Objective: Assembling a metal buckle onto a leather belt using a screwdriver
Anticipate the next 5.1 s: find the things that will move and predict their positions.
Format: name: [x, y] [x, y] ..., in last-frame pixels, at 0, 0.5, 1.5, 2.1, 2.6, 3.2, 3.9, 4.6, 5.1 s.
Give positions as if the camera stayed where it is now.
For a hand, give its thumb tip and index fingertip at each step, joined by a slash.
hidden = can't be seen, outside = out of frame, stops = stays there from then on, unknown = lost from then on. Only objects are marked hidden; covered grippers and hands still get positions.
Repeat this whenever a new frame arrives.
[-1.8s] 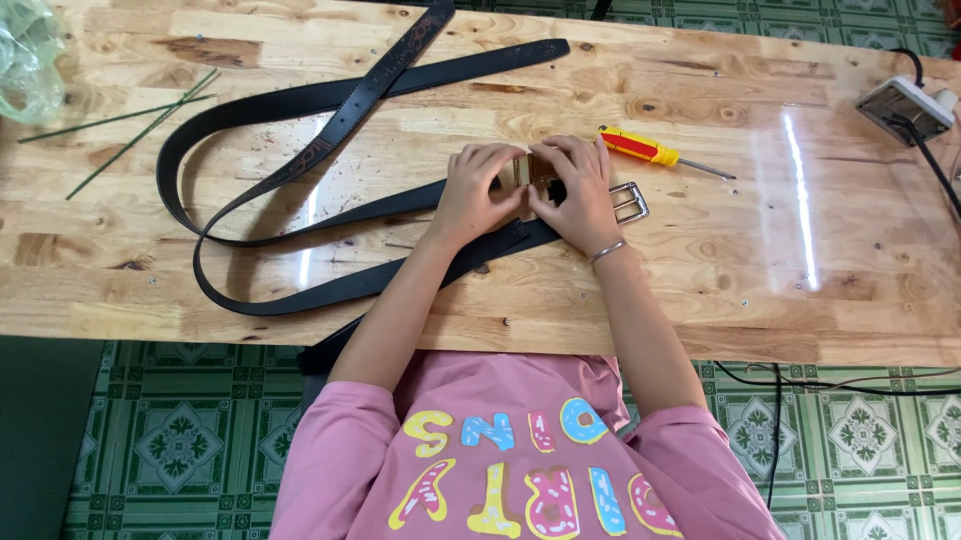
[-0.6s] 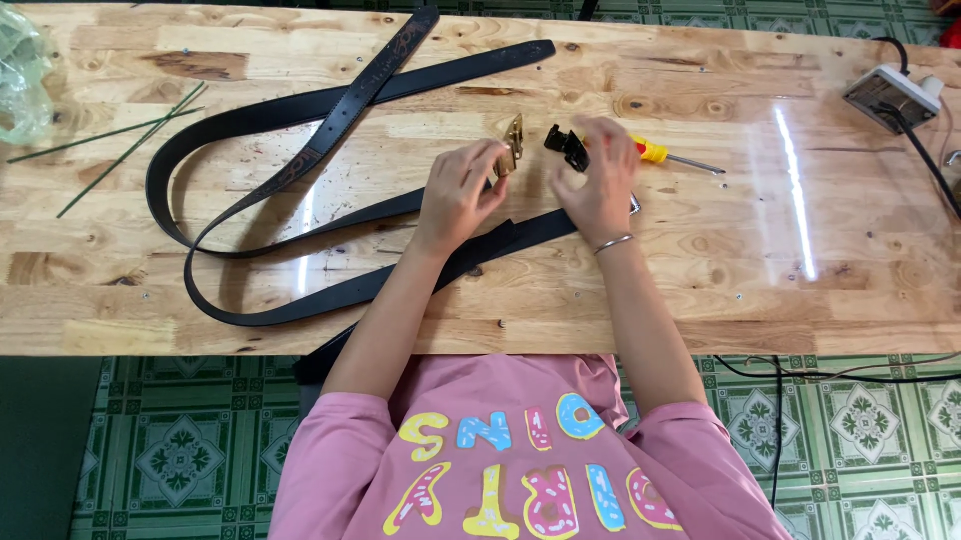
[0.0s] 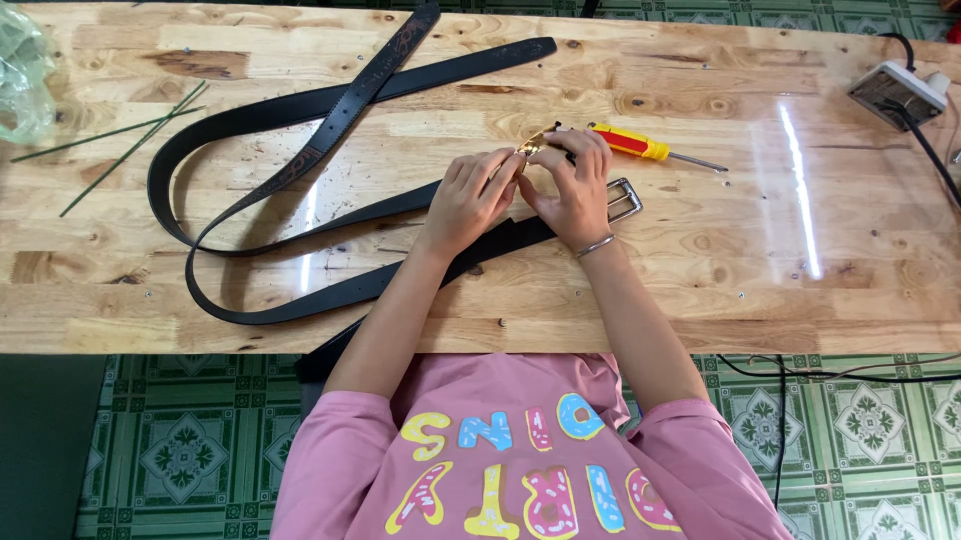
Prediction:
plain black leather belt: [165, 156] [165, 156] [165, 156] [172, 155] [173, 154] [174, 154] [178, 154] [180, 152] [188, 150]
left hand: [514, 175]/[520, 154] [515, 176]/[521, 157] [507, 193]/[495, 142] [487, 182]/[480, 162] [487, 183]/[489, 162] [493, 182]/[496, 164] [498, 179]/[499, 161] stops
right hand: [519, 167]/[530, 155] [518, 173]/[528, 150] [518, 175]/[523, 169] [520, 174]/[517, 166] [517, 178]/[513, 155] [516, 178]/[515, 171] stops

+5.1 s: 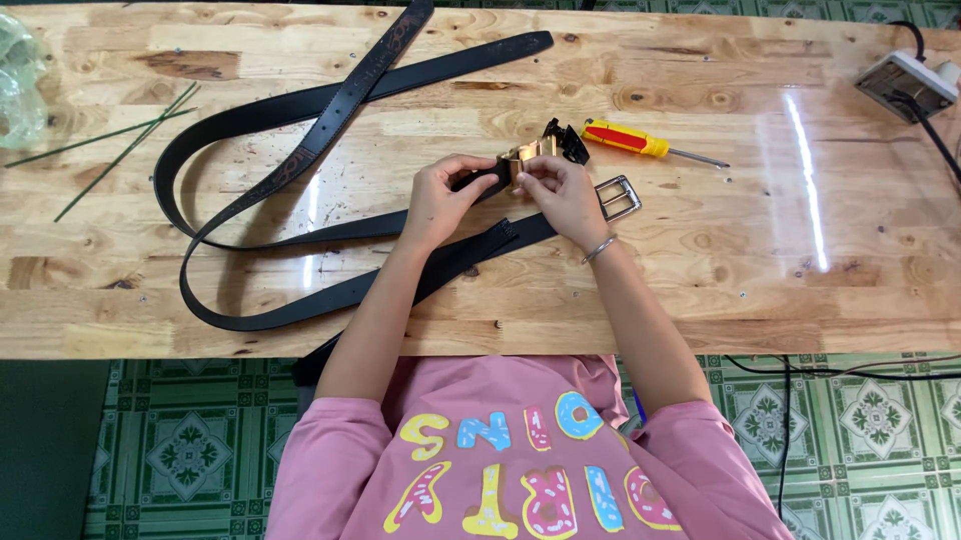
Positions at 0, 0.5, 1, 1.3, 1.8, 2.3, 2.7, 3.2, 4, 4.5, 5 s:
gold metal buckle: [533, 153] [527, 165] [519, 177] [522, 184] [522, 194] [521, 193] [521, 191] [532, 192] [548, 193] [544, 191] [532, 190]
left hand: [497, 180]/[498, 162] [503, 199]/[497, 162] [509, 204]/[499, 170] [510, 207]/[500, 172] [497, 213]/[494, 181] [501, 219]/[493, 169] [490, 211]/[487, 181] [499, 202]/[501, 177] [504, 192]/[516, 187] [500, 188]/[506, 195] [484, 198]/[511, 170]
right hand: [520, 177]/[517, 171] [526, 179]/[521, 173] [519, 184]/[515, 161] [530, 195]/[513, 149] [516, 214]/[509, 151] [508, 217]/[502, 151] [508, 216]/[503, 153] [510, 216]/[505, 156] [525, 212]/[515, 148] [527, 208]/[517, 144] [521, 207]/[513, 156]

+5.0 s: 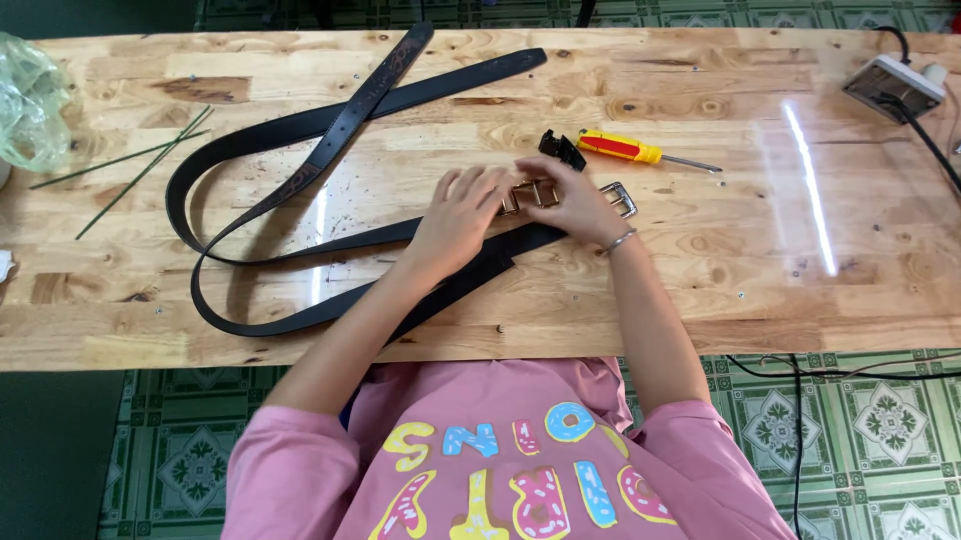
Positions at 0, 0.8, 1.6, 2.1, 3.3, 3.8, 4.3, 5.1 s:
black buckle: [562, 148] [567, 149] [568, 164] [559, 164] [542, 175] [546, 174] [564, 159] [571, 156]
narrow glossy black textured belt: [435, 301] hidden [367, 340] stops
left hand: [487, 207]/[512, 179] [488, 200]/[504, 203] [535, 210]/[541, 194] [532, 209]/[536, 193] [530, 202]/[529, 191] stops
right hand: [523, 215]/[513, 166] [560, 168]/[579, 142] [580, 149]/[576, 153] [570, 156]/[574, 159] [545, 172]/[547, 175] [558, 160]/[551, 160] [568, 154]/[573, 143] [575, 147]/[574, 141]

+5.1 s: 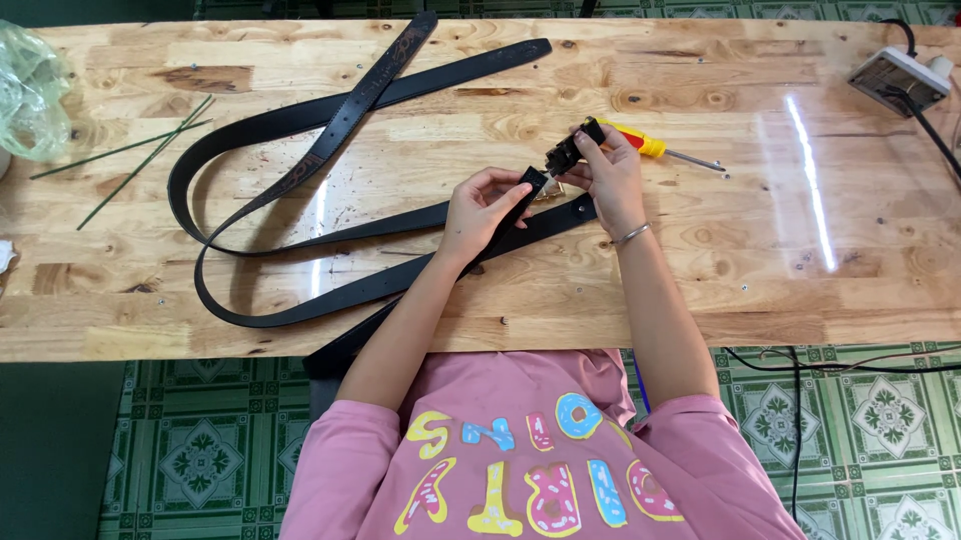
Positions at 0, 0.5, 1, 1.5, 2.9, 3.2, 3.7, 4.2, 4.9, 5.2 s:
black buckle: [574, 145] [573, 143] [568, 151] [564, 154] [558, 158] [552, 162] [551, 164] [549, 164] [552, 165] [557, 158]
left hand: [529, 187]/[526, 176] [531, 188]/[528, 176] [533, 195]/[530, 180] [530, 195]/[532, 183] [523, 188]/[509, 186] [520, 188]/[508, 189] [516, 187]/[508, 189] [528, 197]/[526, 168] [541, 180]/[547, 175] [542, 176]/[552, 182]
right hand: [577, 136]/[577, 131] [567, 134]/[571, 122] [567, 141]/[571, 129] [565, 146]/[564, 133] [558, 152]/[557, 137] [553, 155]/[555, 141] [553, 157]/[556, 140] [548, 159]/[550, 141] [549, 158]/[551, 143] [559, 156]/[563, 115]

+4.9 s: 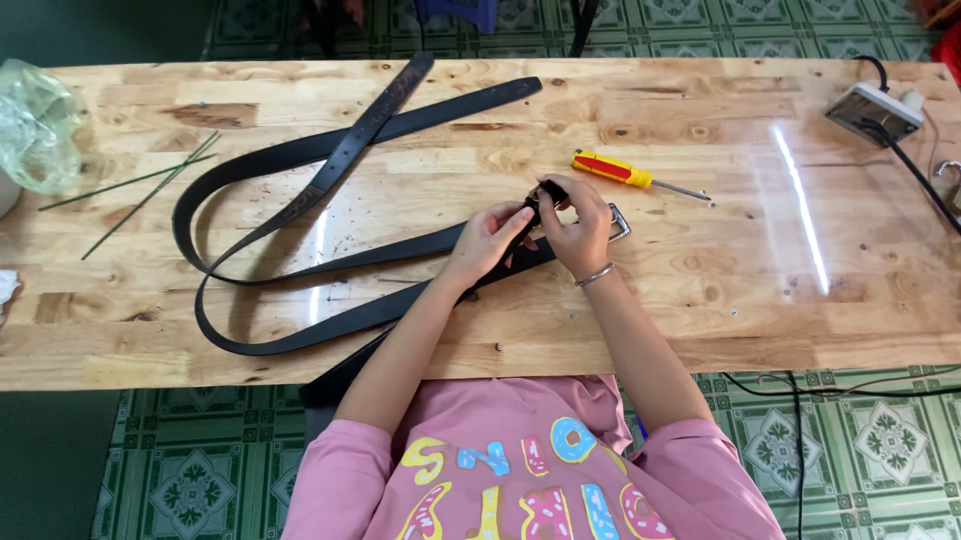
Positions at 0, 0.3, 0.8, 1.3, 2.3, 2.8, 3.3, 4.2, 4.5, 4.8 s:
black buckle: [545, 197] [549, 190] [544, 193] [543, 195] [543, 196] [538, 196] [533, 207] [486, 182] stops
yellow and red screwdriver: [635, 177] [635, 177] [635, 177] [635, 177] [635, 177] [635, 177] [635, 177] [681, 163] [653, 175] [640, 182]
narrow glossy black textured belt: [366, 351] [360, 355] [363, 352] [362, 351] [364, 355] [345, 368] [381, 335] [393, 295] stops
left hand: [534, 211]/[540, 205] [536, 207]/[545, 213] [534, 205]/[538, 221] [535, 204]/[534, 222] [541, 205]/[544, 219] [530, 194]/[524, 199] [525, 228]/[507, 209] [552, 259]/[536, 230] [548, 254]/[527, 231] [544, 255]/[525, 232]
right hand: [542, 190]/[543, 176] [551, 188]/[554, 150] [559, 180]/[542, 163] [559, 184]/[539, 164] [556, 187]/[547, 161] [552, 183]/[541, 173] [558, 190]/[557, 179] [714, 145]/[686, 143] [654, 170]/[663, 154] [637, 176]/[647, 157]

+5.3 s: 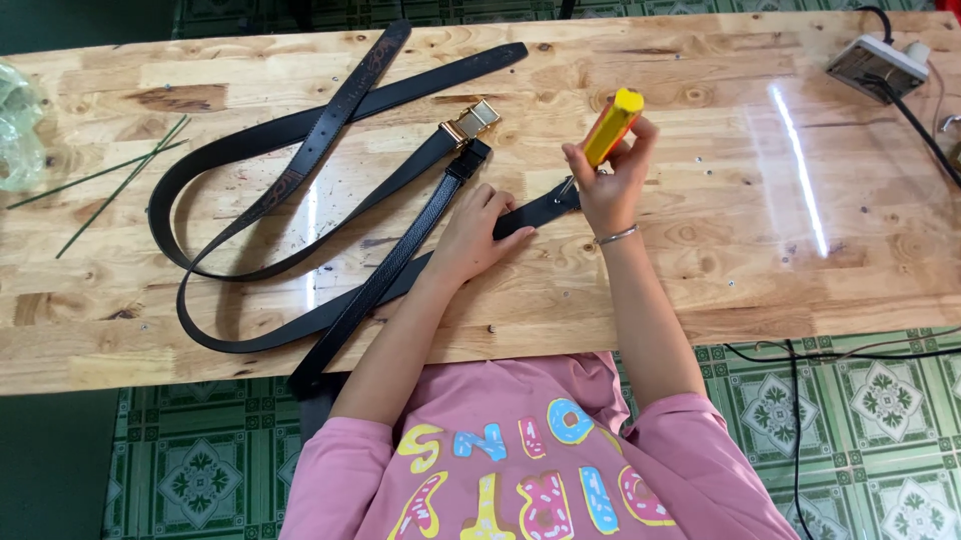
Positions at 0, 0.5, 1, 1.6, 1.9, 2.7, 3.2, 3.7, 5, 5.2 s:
right hand: [564, 146]/[617, 122] [568, 141]/[614, 117] [600, 147]/[600, 129] [572, 137]/[598, 118] [616, 137]/[622, 109] [599, 135]/[630, 107] [591, 132]/[624, 108] [592, 140]/[613, 123] [583, 143]/[600, 122] [567, 136]/[604, 111]

